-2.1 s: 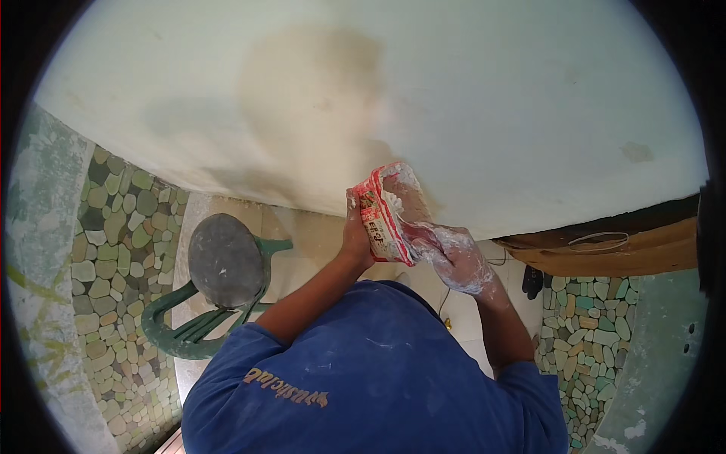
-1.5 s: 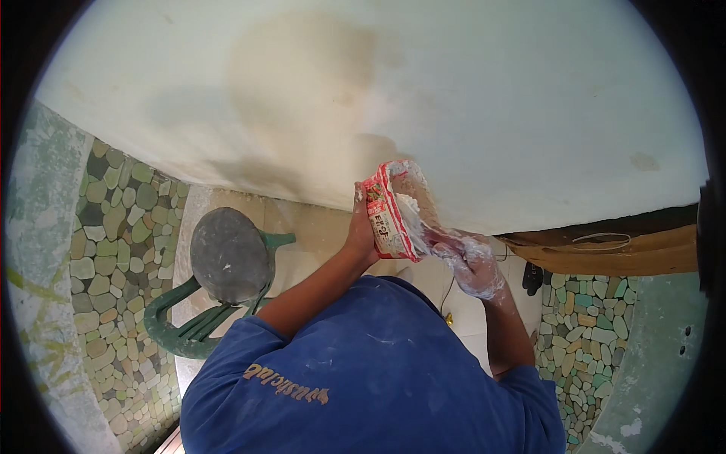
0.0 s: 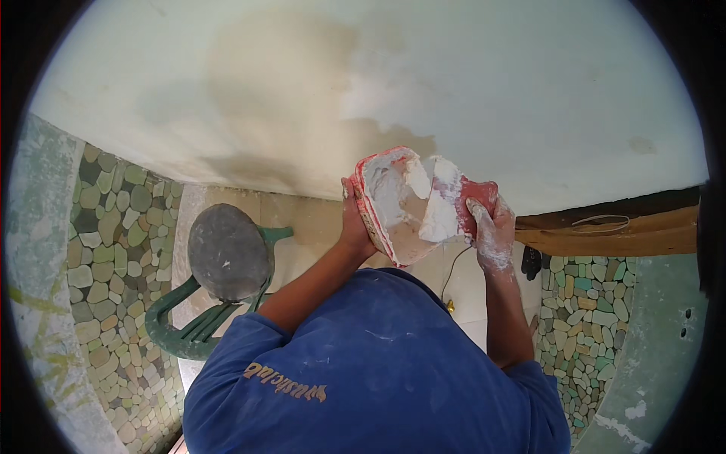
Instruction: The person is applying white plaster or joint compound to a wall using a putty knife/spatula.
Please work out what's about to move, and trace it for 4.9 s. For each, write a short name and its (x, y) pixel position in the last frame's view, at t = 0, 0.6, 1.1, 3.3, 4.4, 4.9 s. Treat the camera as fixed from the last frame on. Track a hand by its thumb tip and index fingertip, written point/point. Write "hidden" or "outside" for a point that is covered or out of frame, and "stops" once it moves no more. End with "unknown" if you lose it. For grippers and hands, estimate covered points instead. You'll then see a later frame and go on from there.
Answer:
red plastic plaster tub: (396, 207) (389, 205) (396, 201) hidden (355, 206) (374, 196)
red-handled putty knife: (457, 202) (464, 170) (432, 176) (393, 201) (382, 212) (394, 234)
left hand: (345, 173)/(402, 165) (338, 178)/(383, 162) (335, 172)/(389, 156) unknown
right hand: (466, 199)/(466, 195) (481, 172)/(484, 167) (453, 188)/(456, 178) (409, 226)/(407, 203) (401, 231)/(406, 215) (398, 245)/(399, 228)

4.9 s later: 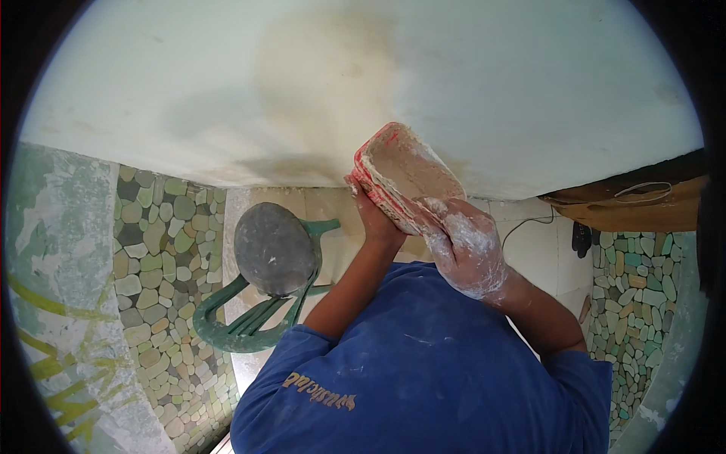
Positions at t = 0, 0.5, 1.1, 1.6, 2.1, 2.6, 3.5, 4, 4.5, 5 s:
red plastic plaster tub: (406, 179) (409, 182) (404, 199) (398, 207) hidden hidden (402, 207) (404, 210) (398, 197) (397, 184)
red-handled putty knife: (422, 213) (435, 220) (451, 187) (421, 200) (408, 199) (394, 199) (410, 193) (401, 213) (412, 199) (419, 218)
left hand: (345, 175)/(378, 148) (349, 176)/(385, 152) (357, 181)/(387, 155) (358, 189)/(382, 166) unknown
right hand: (428, 225)/(427, 207) (458, 238)/(455, 224) (464, 214)/(469, 189) (444, 221)/(445, 204) (428, 226)/(428, 203) (421, 224)/(410, 199) (437, 214)/(421, 188) (419, 246)/(396, 224) (430, 217)/(427, 190) (434, 242)/(423, 217)

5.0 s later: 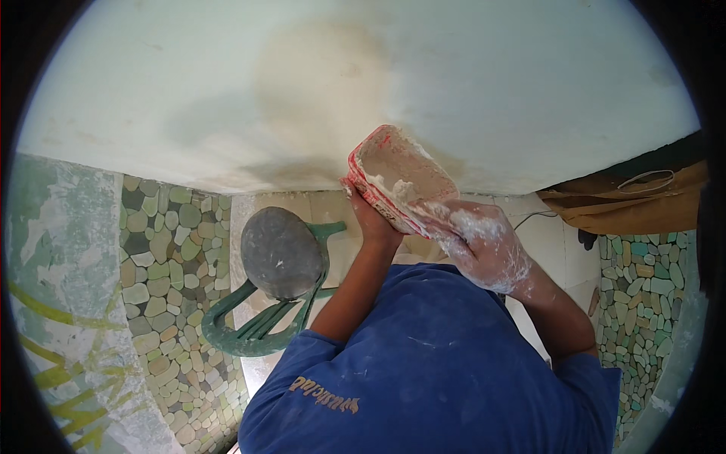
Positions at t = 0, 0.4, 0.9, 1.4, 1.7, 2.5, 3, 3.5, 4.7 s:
red plastic plaster tub: (400, 182) (396, 195) (397, 200) hidden hidden hidden (392, 200) (382, 205) (470, 253)
red-handled putty knife: (424, 212) (442, 206) (411, 202) (397, 210) (395, 209) (409, 204) (399, 213) (400, 225) (535, 257)
left hand: (342, 179)/(372, 153) (347, 186)/(374, 158) (353, 192)/(374, 166) unknown
right hand: (439, 235)/(428, 211) (464, 226)/(450, 202) (429, 220)/(422, 198) (418, 231)/(414, 208) (415, 225)/(403, 202) (435, 219)/(423, 195) (425, 227)/(413, 206) (428, 238)/(412, 217) (548, 264)/(537, 242)

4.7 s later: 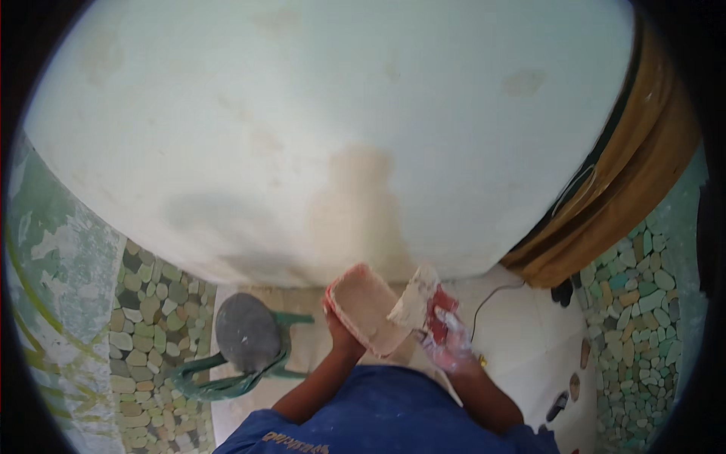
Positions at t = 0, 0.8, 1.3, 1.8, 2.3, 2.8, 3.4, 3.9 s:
red plastic plaster tub: (368, 310) (369, 303) (365, 301) (340, 307) (316, 311) (322, 309) (317, 308) (311, 304)
red-handled putty knife: (427, 305) (435, 292) (422, 284) (524, 106) outside outside outside (468, 14)
left hand: (322, 298)/(351, 276) (329, 291)/(360, 271) (325, 287)/(357, 268) (303, 297)/(331, 280) (286, 306)/(312, 287) (286, 303)/(305, 286) (285, 300)/(306, 283) (280, 299)/(300, 282)
right hand: (439, 309)/(429, 293) (448, 302)/(441, 287) (436, 293)/(428, 279) (526, 131)/(523, 114) (440, 12)/outside outside (484, 9)/outside (479, 13)/(475, 17)

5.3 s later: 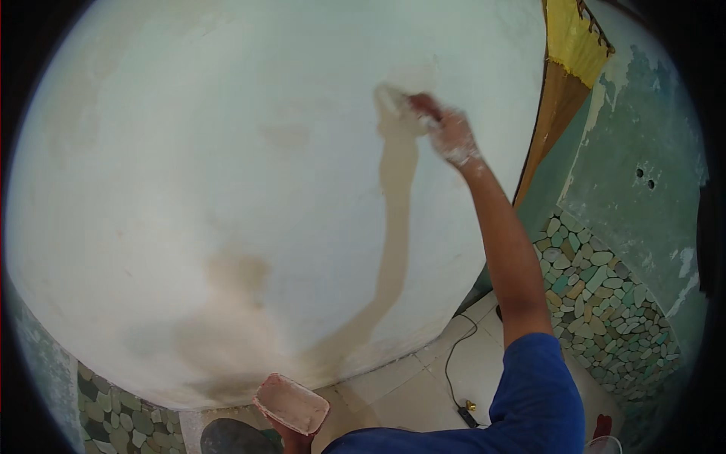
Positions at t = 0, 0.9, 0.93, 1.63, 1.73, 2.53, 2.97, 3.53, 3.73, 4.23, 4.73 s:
red plastic plaster tub: (292, 405) (279, 404) stops
red-handled putty knife: (408, 106) (368, 127) (356, 136) (356, 148) (362, 154) (340, 136) (294, 189) (293, 182) (297, 139) (273, 217) (290, 209)
left hand: (262, 409)/(277, 390) (249, 401)/(265, 386) (249, 402)/(265, 386) (248, 398)/(266, 384) (249, 396)/(267, 382) (249, 400)/(266, 385) stops
right hand: (419, 116)/(413, 100) (376, 143)/(373, 123) (368, 153)/(364, 133) (366, 155)/(363, 139) (371, 158)/(370, 151) (354, 159)/(338, 133) (314, 208)/(295, 185) (315, 197)/(296, 184) (315, 170)/(293, 152) (302, 225)/(278, 209) (315, 224)/(294, 205)

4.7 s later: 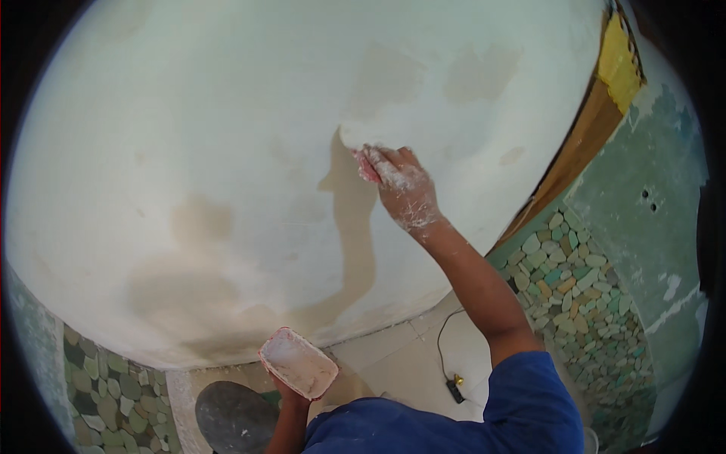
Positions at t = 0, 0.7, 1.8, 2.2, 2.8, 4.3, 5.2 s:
red plastic plaster tub: (298, 364) (289, 367) (319, 358) (324, 352) (333, 344) (336, 348) (335, 352)
red-handled putty knife: (364, 151) (395, 191) (477, 170) (434, 161) (479, 157) (460, 157) (469, 158)
left hand: (265, 363)/(283, 345) (266, 368)/(278, 350) (298, 360)/(308, 340) (303, 355)/(315, 336) (312, 344)/(326, 328) (314, 349)/(325, 331) (316, 353)/(325, 334)
right hand: (387, 170)/(371, 148) (405, 208)/(409, 186) (473, 178)/(481, 165) (426, 186)/(429, 168) (475, 175)/(478, 161) (467, 179)/(463, 161) (474, 178)/(473, 158)

